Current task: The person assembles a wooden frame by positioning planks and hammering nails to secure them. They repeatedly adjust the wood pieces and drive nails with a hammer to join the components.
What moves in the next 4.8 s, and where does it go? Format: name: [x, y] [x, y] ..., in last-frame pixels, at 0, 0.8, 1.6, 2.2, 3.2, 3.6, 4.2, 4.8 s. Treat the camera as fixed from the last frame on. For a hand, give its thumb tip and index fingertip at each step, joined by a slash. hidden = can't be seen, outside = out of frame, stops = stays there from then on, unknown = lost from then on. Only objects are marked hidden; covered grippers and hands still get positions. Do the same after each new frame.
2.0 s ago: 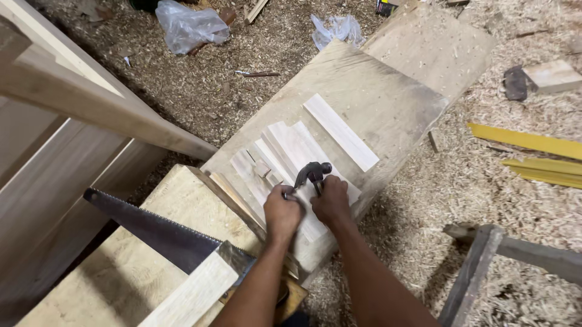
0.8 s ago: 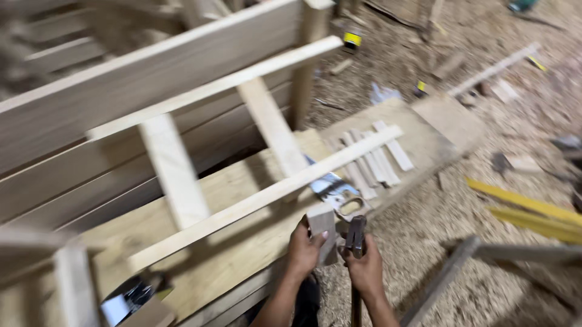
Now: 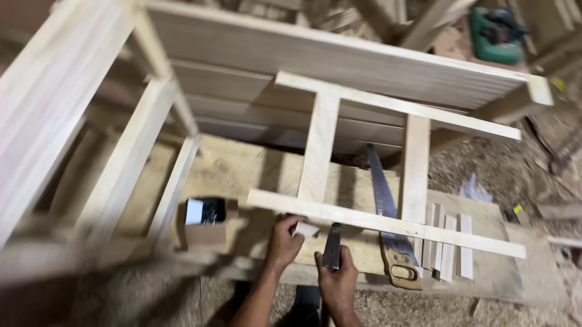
claw hammer: [331, 263] [350, 214] [353, 216] [346, 214] [359, 218] [366, 233] [373, 235] [387, 232]
ladder-shaped wooden frame: [368, 163] [374, 165] [366, 171] [363, 172] [365, 172] [365, 172] [365, 172] [351, 223]
short wooden plank: [306, 230] [306, 219] [308, 215] [299, 216] [306, 229] [306, 229] [306, 229] hidden
thin dark nail: hidden hidden hidden hidden [316, 198] [314, 193] [314, 197] [299, 237]
left hand: [300, 234]/[308, 222] [306, 214]/[307, 199] [309, 202]/[308, 191] [284, 206]/[276, 195] [315, 197]/[317, 191] [310, 193]/[316, 191] [315, 198]/[318, 195] [312, 210]/[308, 210]
right hand: [317, 255]/[327, 253] [323, 202]/[336, 191] [317, 201]/[328, 181] [312, 201]/[324, 181] [340, 197]/[344, 193] [345, 216]/[347, 201] [352, 213]/[347, 196] [371, 207]/[370, 196]

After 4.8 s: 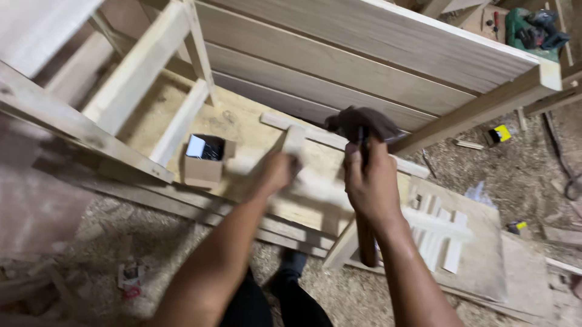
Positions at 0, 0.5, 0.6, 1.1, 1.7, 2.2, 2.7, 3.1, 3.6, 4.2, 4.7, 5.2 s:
claw hammer: [365, 177] [390, 216] [383, 227] [358, 240] [392, 230] [398, 217] [381, 179] [395, 168] [348, 141] [316, 142] [313, 142] [317, 138]
ladder-shaped wooden frame: [336, 177] [320, 192] [318, 190] [317, 192] [344, 177] [340, 162] [324, 127] [336, 119] [339, 115] [339, 115] [338, 111] [338, 107]
thin dark nail: [286, 188] [273, 215] [270, 220] hidden hidden hidden hidden hidden [280, 158] [294, 154] [289, 155] [285, 156]
left hand: [302, 162]/[298, 162] [281, 183]/[270, 176] [279, 185]/[270, 174] [291, 189]/[272, 176] [309, 166]/[293, 159] [305, 154]/[287, 148] [286, 125]/[271, 120] [301, 112]/[288, 105] [297, 96]/[282, 98] [296, 96]/[287, 101] [298, 98]/[288, 99] [298, 95]/[281, 92]
right hand: [353, 151]/[354, 142] [380, 188]/[378, 192] [372, 202]/[372, 206] [347, 222]/[349, 225] [382, 216]/[383, 218] [384, 197]/[387, 201] [368, 161]/[370, 161] [382, 150]/[383, 152] [334, 111]/[339, 108] [306, 109]/[304, 113] [304, 113]/[302, 113] [305, 105]/[304, 107]

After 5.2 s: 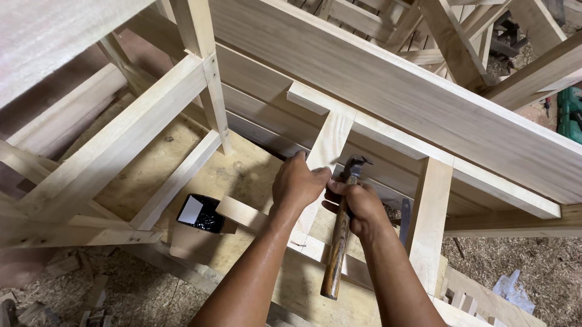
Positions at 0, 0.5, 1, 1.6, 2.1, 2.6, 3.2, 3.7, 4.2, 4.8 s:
claw hammer: [342, 225] [391, 253] outside outside outside outside outside outside outside outside
ladder-shaped wooden frame: [377, 200] [366, 207] [375, 190] stops
short wooden plank: outside outside outside outside outside outside outside outside outside [373, 267]
left hand: [327, 172]/[305, 161] [365, 167]/[342, 142] outside outside outside outside outside outside outside [412, 300]/[401, 241]
right hand: [333, 182]/[330, 181] [381, 203]/[381, 201] outside outside outside outside outside outside outside [353, 313]/[363, 304]

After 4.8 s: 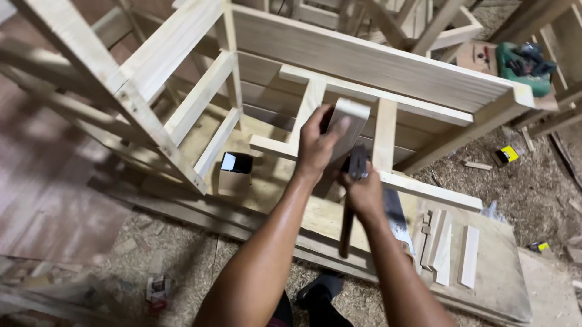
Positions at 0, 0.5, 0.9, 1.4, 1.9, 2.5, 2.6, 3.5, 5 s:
claw hammer: [352, 195] [313, 223] [307, 212] [306, 208] [306, 205] [309, 199] [311, 199] [328, 211] [323, 204]
short wooden plank: [341, 141] [308, 182] [299, 181] [299, 178] [297, 175] [300, 170] [302, 169] [306, 167] [312, 156]
thin dark nail: hidden [305, 154] [305, 154] [305, 154] [305, 154] [305, 154] [305, 154] [305, 154] [312, 112]
left hand: [346, 122]/[344, 111] [304, 166]/[309, 167] [293, 168]/[300, 164] [292, 169]/[297, 164] [293, 167]/[296, 161] [292, 161]/[297, 153] [295, 159]/[300, 151] [310, 152]/[309, 149] [315, 139]/[315, 138]
right hand: [339, 178]/[344, 173] [300, 204]/[304, 203] [296, 194]/[298, 191] [296, 187]/[300, 187] [295, 186]/[300, 185] [300, 178]/[306, 174] [303, 179]/[308, 176] [321, 183]/[325, 183] [336, 155]/[347, 148]

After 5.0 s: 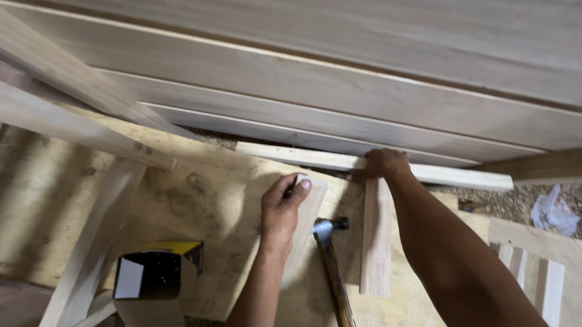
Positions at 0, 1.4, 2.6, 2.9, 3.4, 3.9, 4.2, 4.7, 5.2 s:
ladder-shaped wooden frame: [364, 170] [370, 191] [355, 189] [360, 198] [371, 206] [364, 197] [363, 195] [375, 213] [370, 206]
short wooden plank: [305, 223] [305, 248] [270, 251] [265, 273] [259, 295] [277, 281] [283, 277] [290, 278] [294, 287]
thin dark nail: [295, 140] [334, 167] [298, 197] [299, 244] [308, 322] [338, 245] [347, 227] [385, 288] [370, 261]
left hand: [308, 183]/[309, 178] [300, 196]/[291, 179] [250, 212]/[246, 184] [250, 234]/[242, 202] [252, 261]/[254, 242] [277, 243]/[280, 225] [288, 233]/[288, 217] [294, 237]/[289, 219] [302, 257]/[299, 237]
right hand: [347, 182]/[365, 161] [396, 219]/[410, 182] [408, 245]/[427, 202] [420, 271]/[448, 223] [427, 307]/[475, 263] [421, 273]/[454, 243] [415, 267]/[447, 235] [450, 291]/[437, 208] [412, 232]/[419, 235]

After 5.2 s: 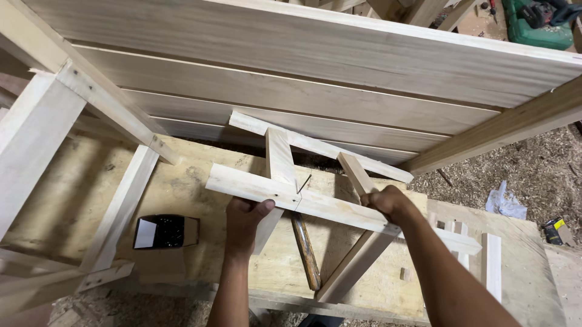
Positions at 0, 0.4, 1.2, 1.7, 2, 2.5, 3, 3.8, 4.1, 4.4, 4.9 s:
ladder-shaped wooden frame: [323, 177] [327, 185] [342, 178] [319, 180] [322, 160] [331, 154] [324, 153] [327, 149] [330, 152] [329, 151] [321, 156]
short wooden plank: [266, 227] [251, 247] [236, 250] hidden hidden hidden hidden hidden hidden hidden hidden
thin dark nail: [304, 183] [282, 208] [268, 248] [241, 257] [247, 240] [265, 229] [283, 218] [281, 217] [280, 218] [277, 218] [271, 220]
left hand: [271, 204]/[270, 195] [254, 227]/[255, 217] [245, 250]/[238, 226] [224, 251]/[211, 225] [240, 236]/[234, 215] [254, 233]/[255, 212] [256, 235]/[255, 221] [253, 234]/[251, 218] [254, 232]/[250, 221] [253, 232]/[249, 225] [248, 234]/[247, 221]
right hand: [360, 201]/[368, 206] [364, 217]/[378, 230] [381, 225]/[402, 227] [364, 228]/[385, 225] [363, 208]/[389, 201] [374, 202]/[394, 196] [373, 203]/[388, 203] [377, 198]/[395, 199] [378, 199]/[396, 201] [378, 199]/[396, 200] [374, 204]/[388, 202]

